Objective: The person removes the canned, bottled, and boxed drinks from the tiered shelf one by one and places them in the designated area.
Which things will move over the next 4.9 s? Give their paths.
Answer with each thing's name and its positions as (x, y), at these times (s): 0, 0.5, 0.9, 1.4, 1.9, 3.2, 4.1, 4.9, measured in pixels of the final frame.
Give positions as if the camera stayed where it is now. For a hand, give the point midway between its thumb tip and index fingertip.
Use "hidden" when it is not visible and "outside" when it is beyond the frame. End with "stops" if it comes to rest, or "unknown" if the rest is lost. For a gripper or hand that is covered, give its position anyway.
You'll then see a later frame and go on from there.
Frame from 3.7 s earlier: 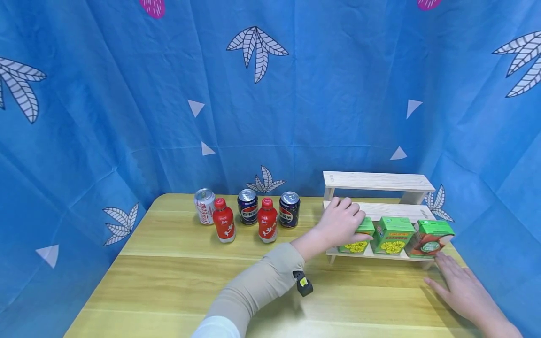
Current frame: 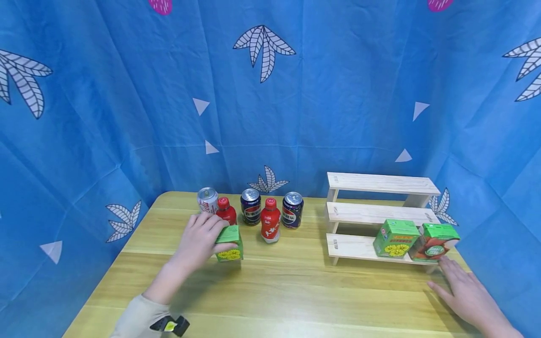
green chrysanthemum tea carton: (229, 244) (214, 244) (206, 245) (200, 245) stops
left hand: (236, 235) (222, 235) (213, 236) (208, 236) (205, 237) (201, 232) (231, 234) (269, 239)

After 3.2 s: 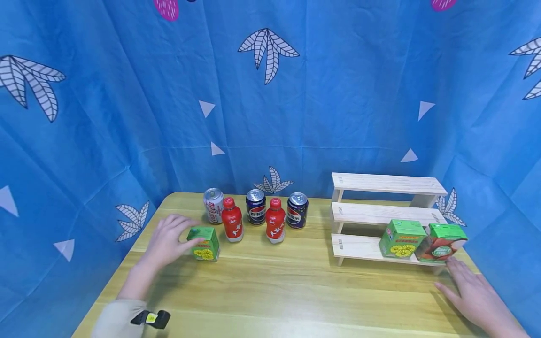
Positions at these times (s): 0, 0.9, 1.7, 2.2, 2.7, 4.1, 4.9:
left hand: (207, 231) (236, 233) (274, 239) (294, 243) (317, 245) (370, 241) (396, 232)

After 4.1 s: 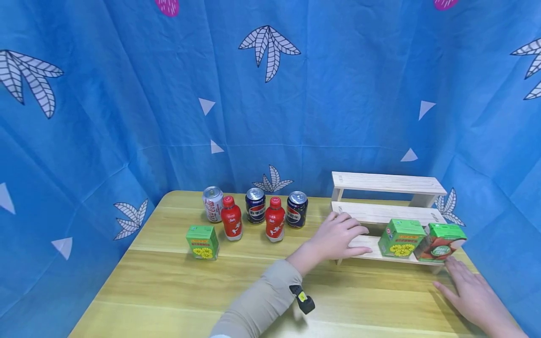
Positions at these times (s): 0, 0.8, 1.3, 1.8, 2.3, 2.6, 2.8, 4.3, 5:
green chrysanthemum tea carton: (402, 238) (402, 238) (403, 239) (404, 238) (405, 238) (406, 240) (405, 240) (367, 239) (341, 236)
left hand: (370, 240) (395, 232) (401, 230) (406, 231) (404, 232) (406, 235) (405, 235) (370, 232) (344, 229)

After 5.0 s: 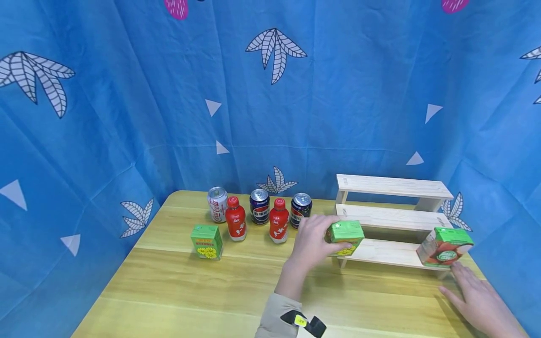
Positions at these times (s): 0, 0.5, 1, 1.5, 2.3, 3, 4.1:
green chrysanthemum tea carton: (345, 238) (327, 237) (300, 233) (282, 237) (268, 244) (260, 246) (253, 246)
left hand: (349, 232) (331, 232) (305, 227) (286, 229) (273, 237) (266, 238) (258, 238)

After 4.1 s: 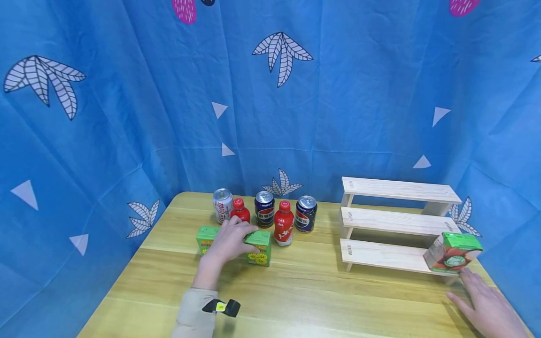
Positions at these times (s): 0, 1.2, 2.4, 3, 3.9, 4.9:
left hand: (263, 240) (286, 235) (349, 240) (372, 234) (404, 236) (427, 243)

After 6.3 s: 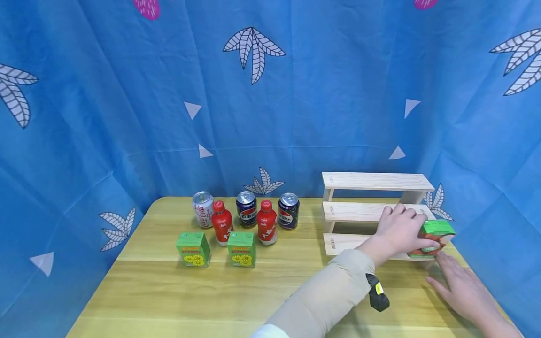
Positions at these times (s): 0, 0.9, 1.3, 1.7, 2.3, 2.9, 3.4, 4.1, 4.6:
green and red juice carton: (431, 238) (432, 239) (430, 239) (424, 238) (410, 237) (400, 236) (388, 235) (367, 238) (354, 240)
left hand: (432, 234) (431, 234) (428, 235) (425, 234) (410, 234) (399, 233) (386, 234) (367, 234) (352, 238)

